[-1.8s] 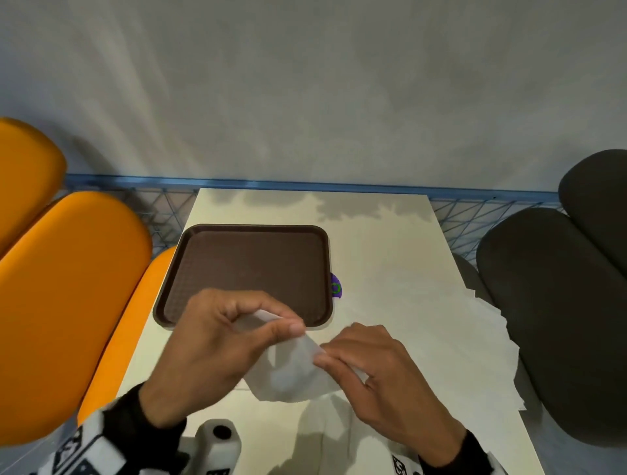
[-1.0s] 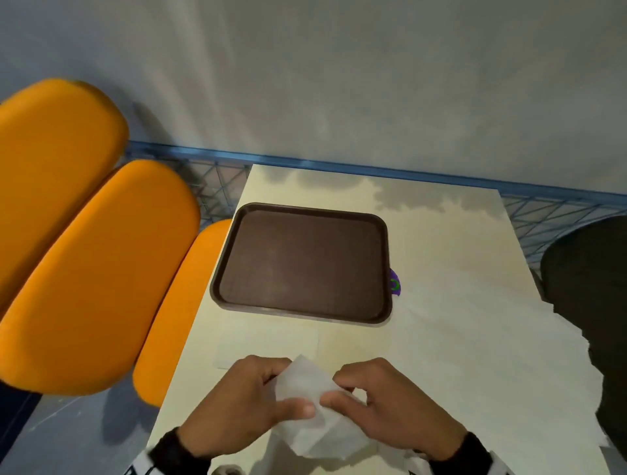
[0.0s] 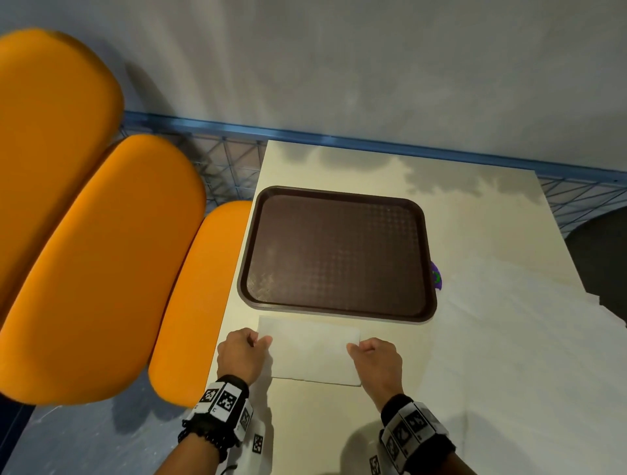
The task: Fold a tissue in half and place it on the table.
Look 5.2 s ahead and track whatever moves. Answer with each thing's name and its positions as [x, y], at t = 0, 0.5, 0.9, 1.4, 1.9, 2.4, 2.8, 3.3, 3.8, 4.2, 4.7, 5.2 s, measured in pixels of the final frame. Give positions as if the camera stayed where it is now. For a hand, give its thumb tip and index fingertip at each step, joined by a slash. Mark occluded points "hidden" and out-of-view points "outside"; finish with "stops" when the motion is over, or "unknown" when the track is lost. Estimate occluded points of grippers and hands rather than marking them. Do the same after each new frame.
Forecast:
white paper tissue: hidden hidden hidden hidden [505, 391] [516, 372] [543, 381] [526, 402] [569, 431] [586, 429] [592, 425] [574, 409]
left hand: [268, 335]/[261, 351] [262, 327]/[250, 334] [297, 356]/[292, 320] [398, 372]/[389, 351] [505, 454]/[497, 411] [546, 441]/[507, 402] [538, 388]/[540, 388] [555, 403]/[526, 359] [544, 373]/[527, 363] [558, 368]/[545, 359] [508, 358]/[536, 339] [477, 357]/[531, 352]
right hand: [349, 345]/[355, 360] [356, 343]/[366, 351] [318, 368]/[333, 328] [417, 362]/[417, 372] [541, 402]/[544, 379] [559, 376]/[558, 373] [562, 454]/[538, 426] [582, 391]/[526, 392] [624, 404]/[591, 385] outside outside outside

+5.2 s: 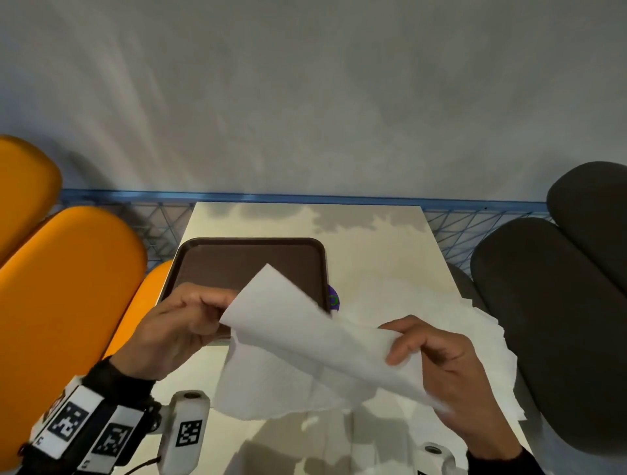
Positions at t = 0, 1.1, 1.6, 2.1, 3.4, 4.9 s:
white paper tissue: [312, 351] [267, 375] [239, 418] [199, 384] [202, 373] [226, 378]
left hand: [218, 314]/[260, 308] [264, 346]/[268, 339] [225, 397]/[223, 361] [179, 377]/[179, 384] [167, 367]/[156, 370] [374, 454]/[378, 424]
right hand: [394, 359]/[393, 368] [357, 390]/[351, 397] [260, 415]/[290, 433] [239, 384]/[236, 387] [253, 370]/[265, 380] [396, 390]/[398, 364]

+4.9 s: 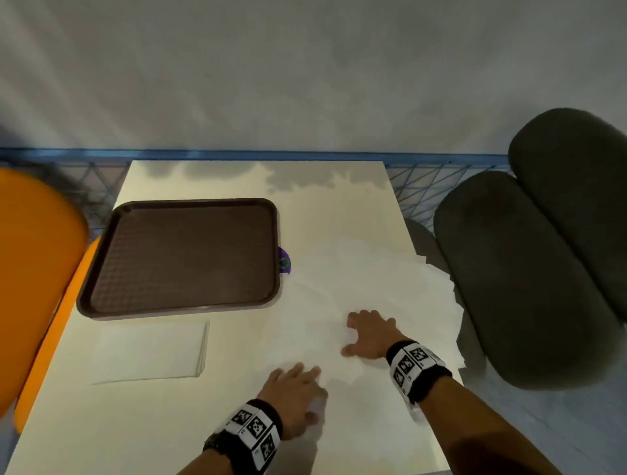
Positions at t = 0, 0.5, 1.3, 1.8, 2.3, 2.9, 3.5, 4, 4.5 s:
white paper tissue: [338, 348] [347, 333] [243, 360] [218, 351] [179, 387] [158, 386] [132, 411] [114, 375] [124, 349]
left hand: [316, 410]/[324, 381] [342, 358]/[326, 289] [196, 315]/[211, 300] [114, 328]/[151, 309] [182, 362]/[192, 357] [168, 349]/[170, 347] [78, 366]/[90, 339] [95, 357]/[107, 361] [106, 344]/[90, 364]
right hand: [342, 349]/[348, 323] [356, 331]/[353, 324] [289, 336]/[287, 320] [310, 346]/[289, 356] [220, 366]/[216, 330] [235, 361]/[241, 378] [178, 387]/[212, 398] [170, 370]/[170, 373] [184, 341]/[189, 356]

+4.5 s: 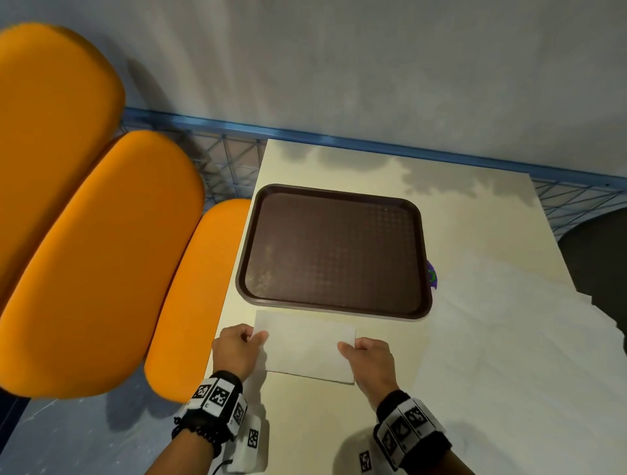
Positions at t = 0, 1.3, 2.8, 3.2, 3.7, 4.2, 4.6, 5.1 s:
white paper tissue: [305, 347] [323, 356] [323, 356] hidden hidden hidden hidden hidden
white paper tissue: hidden [485, 379] [546, 402] [569, 405] [556, 436] [534, 431] [560, 440] [480, 473]
left hand: [266, 330]/[255, 349] [436, 367]/[430, 366] [526, 385]/[510, 345] [557, 389]/[530, 351] [552, 359]/[513, 367] [605, 441]/[581, 394] [556, 395]/[559, 393] [518, 429]/[484, 395]
right hand: [340, 344]/[356, 364] [508, 403]/[509, 393] [603, 405]/[580, 391] outside/[626, 382] outside [569, 416]/[543, 422] [597, 438]/[574, 442] [531, 466]/[529, 474]

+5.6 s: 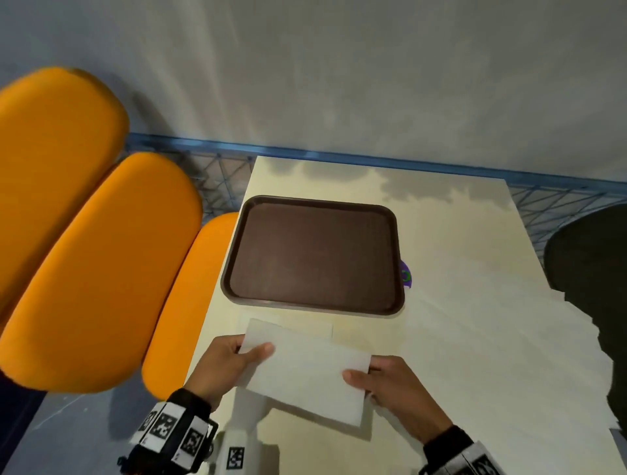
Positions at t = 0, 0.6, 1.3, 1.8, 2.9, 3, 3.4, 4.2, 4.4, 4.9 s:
white paper tissue: [306, 371] [282, 341] [279, 340] [279, 340] [279, 340] [279, 340] [279, 340] hidden hidden hidden
white paper tissue: hidden hidden hidden hidden [522, 333] [547, 347] [600, 396] [535, 368] [525, 411] [499, 420]
left hand: [276, 347]/[271, 356] [246, 329]/[234, 341] [260, 324]/[245, 313] [328, 342]/[326, 323] [462, 409]/[447, 390] [474, 382]/[449, 362] [542, 366]/[518, 346] [401, 270]/[409, 306] [459, 334]/[434, 333] [512, 399]/[493, 357]
right hand: [345, 374]/[345, 380] [318, 333]/[322, 351] [314, 340]/[320, 331] [341, 347]/[336, 338] [528, 337]/[533, 339] [562, 351]/[554, 336] outside [577, 411]/[592, 415] [606, 406]/[565, 415] [466, 364]/[448, 368]

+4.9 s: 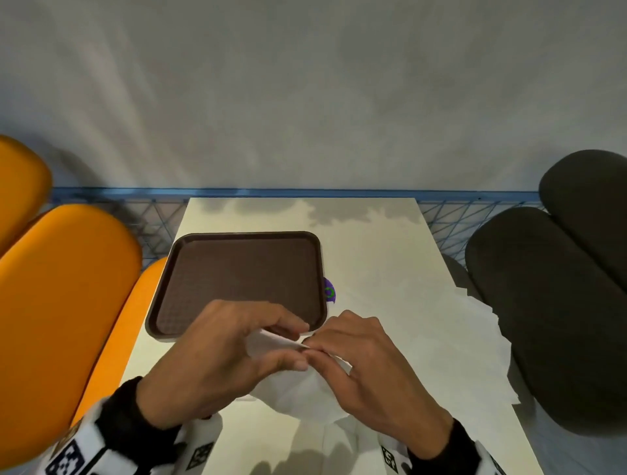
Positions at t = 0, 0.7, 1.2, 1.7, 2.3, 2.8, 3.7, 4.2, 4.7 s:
white paper tissue: [299, 382] [259, 402] [228, 407] [207, 369] stops
white paper tissue: hidden hidden hidden hidden hidden hidden [424, 352] [424, 352] [417, 332]
left hand: [313, 364]/[315, 336] [281, 370]/[283, 369] [206, 370]/[211, 372] [174, 363]/[168, 373] [173, 364]/[159, 373] [209, 380]/[209, 348] [374, 403]/[375, 383] [374, 415]/[376, 385] [392, 366]/[370, 339]
right hand: [307, 348]/[302, 357] [298, 388]/[300, 401] [258, 400]/[285, 404] [243, 358]/[255, 373] [247, 364]/[251, 372] [219, 387]/[229, 349] [442, 369]/[445, 377] [453, 336]/[461, 341] [442, 313]/[454, 319]

